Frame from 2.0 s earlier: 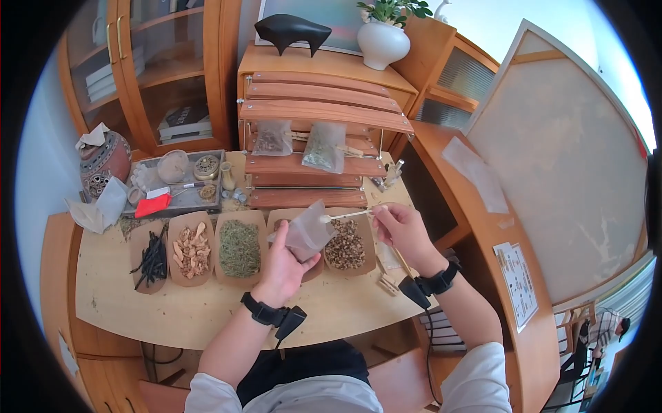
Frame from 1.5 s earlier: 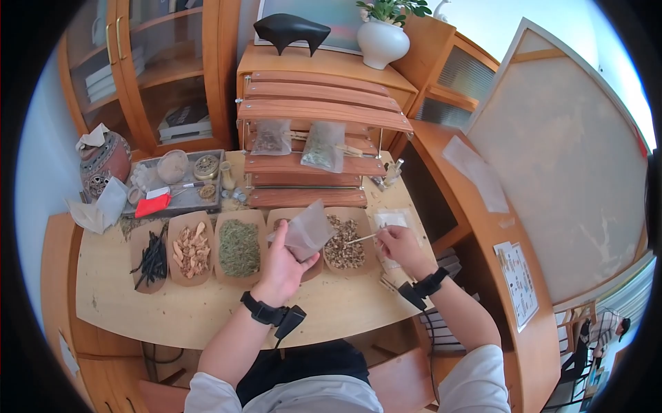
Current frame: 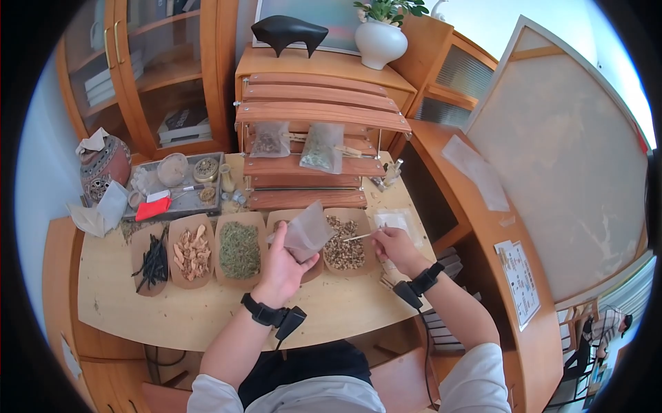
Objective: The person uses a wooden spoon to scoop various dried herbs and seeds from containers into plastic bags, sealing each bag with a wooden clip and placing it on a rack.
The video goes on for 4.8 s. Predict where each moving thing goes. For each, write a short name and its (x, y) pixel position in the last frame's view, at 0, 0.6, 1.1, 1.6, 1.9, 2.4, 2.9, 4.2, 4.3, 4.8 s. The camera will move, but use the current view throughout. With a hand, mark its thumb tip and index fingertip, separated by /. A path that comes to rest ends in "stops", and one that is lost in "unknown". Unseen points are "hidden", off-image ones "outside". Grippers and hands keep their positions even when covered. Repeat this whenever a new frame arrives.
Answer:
small pale long-handled spoon: (359, 237) (354, 215) (358, 228) (357, 232) (354, 211) (370, 238) (360, 234) (363, 223) (363, 217) (365, 217)
right hand: (374, 232)/(373, 241) (379, 212)/(376, 221) (381, 220)/(377, 227) (377, 229)/(374, 235) (379, 209)/(374, 217) (387, 232)/(386, 239) (380, 230)/(378, 238) (381, 222)/(379, 228) (382, 216)/(379, 223) (384, 212)/(379, 217)

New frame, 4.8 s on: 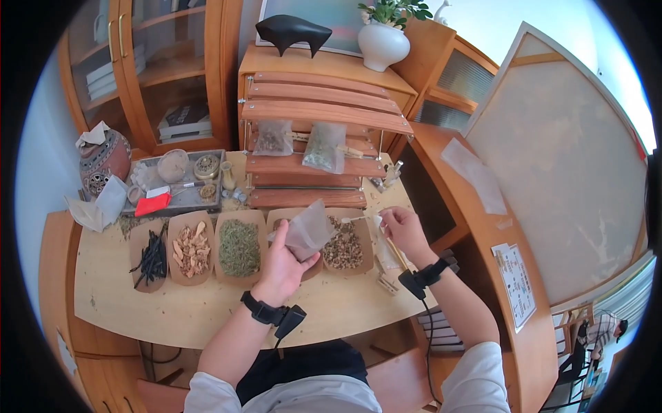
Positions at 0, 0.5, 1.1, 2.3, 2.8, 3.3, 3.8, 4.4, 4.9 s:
translucent sachet bag: (307, 229) (307, 229) (308, 229) (196, 244) (259, 240) (292, 212) (297, 218) (300, 225) (306, 227)
small pale long-handled spoon: (365, 217) (354, 236) (350, 210) (247, 303) (223, 299) stops
wooden tongs: (397, 254) (397, 254) (397, 254) (397, 254) (399, 248) (378, 251) (381, 242) (352, 245) (364, 225)
right hand: (384, 212)/(379, 218) (372, 232)/(371, 241) (378, 204)/(373, 214) (266, 318)/(263, 299) (400, 257)/(408, 246) (393, 259)/(396, 255) (394, 251)/(399, 250) (367, 252)/(371, 254) (380, 237)/(375, 241)

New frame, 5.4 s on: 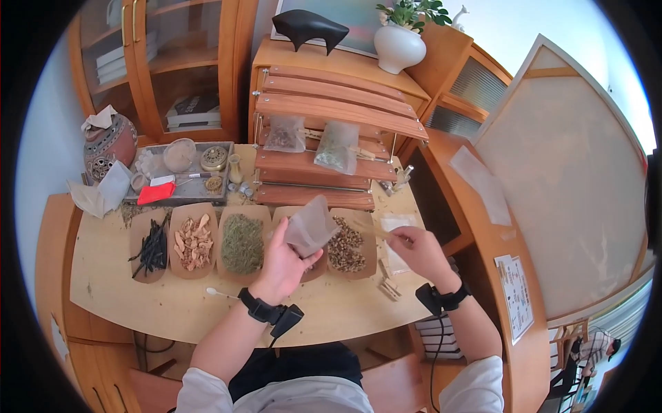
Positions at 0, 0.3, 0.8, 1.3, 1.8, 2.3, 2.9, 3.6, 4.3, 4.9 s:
wooden tongs: (380, 231) (356, 246) (377, 237) (364, 242) (383, 255) (359, 245) (371, 243) (353, 245) (364, 230) (406, 263)
right hand: (389, 242)/(389, 237) (373, 256)/(373, 252) (392, 243)/(394, 241) (381, 246)/(381, 247) (397, 264)/(399, 259) (374, 257)/(377, 252) (385, 248)/(387, 255) (368, 253)/(368, 256) (384, 247)/(383, 244) (408, 276)/(413, 271)

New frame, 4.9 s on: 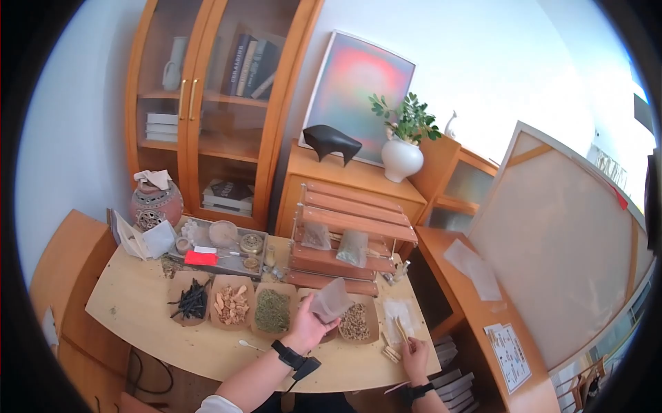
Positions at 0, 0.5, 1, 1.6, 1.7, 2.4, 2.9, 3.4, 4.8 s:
translucent sachet bag: (331, 300) (329, 298) (329, 296) (258, 277) (249, 279) (288, 281) (330, 290) (326, 295) (331, 305)
small pale long-handled spoon: (255, 348) (255, 348) (262, 350) (270, 352) (266, 351) (338, 350) (372, 326) (365, 319) (365, 315)
left hand: (311, 295)/(326, 295) (310, 293)/(327, 292) (309, 290)/(327, 288) (233, 276)/(252, 269) (224, 278)/(244, 270) (264, 279)/(284, 274) (313, 286)/(326, 285) (308, 290)/(322, 289) (317, 294)/(324, 299)
right hand: (405, 344)/(409, 341) (415, 344)/(418, 340) (418, 346)/(420, 341) (294, 363)/(294, 359) (285, 359)/(285, 355) (364, 356)/(364, 353) (381, 328)/(380, 326) (377, 314)/(375, 313) (382, 314)/(378, 320)

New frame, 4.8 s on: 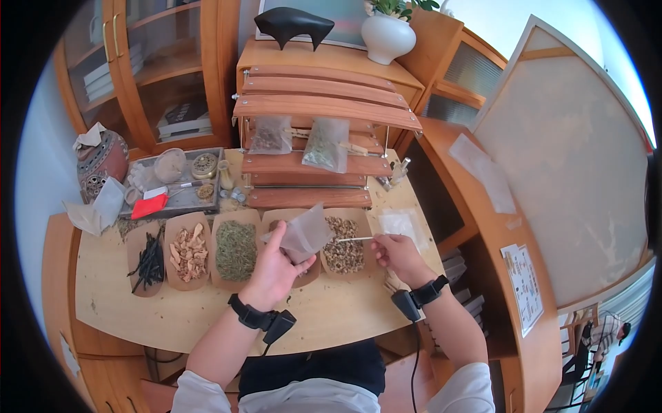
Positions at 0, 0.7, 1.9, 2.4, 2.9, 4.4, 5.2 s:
small pale long-handled spoon: (356, 239) (374, 213) (360, 240) (351, 221) (367, 245) (357, 241) (369, 215)
right hand: (378, 236)/(374, 244) (397, 211)/(392, 214) (380, 237)/(378, 246) (384, 215)/(378, 225) (388, 240)/(384, 246) (377, 237)/(375, 246) (398, 214)/(391, 221)

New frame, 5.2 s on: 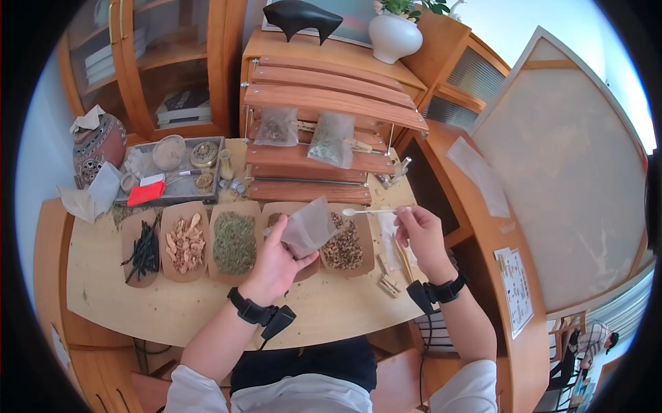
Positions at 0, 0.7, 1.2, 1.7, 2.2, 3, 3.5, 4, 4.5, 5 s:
small pale long-handled spoon: (371, 212) (356, 241) (356, 215) (366, 242) (357, 241) (365, 214) (357, 235) (362, 215) (355, 230) (377, 228)
right hand: (400, 212)/(392, 219) (376, 237)/(375, 245) (387, 213)/(381, 221) (388, 238)/(383, 243) (379, 239)/(376, 247) (387, 214)/(382, 216) (375, 230)/(373, 239) (387, 215)/(383, 222) (383, 229)/(380, 230) (396, 229)/(390, 232)

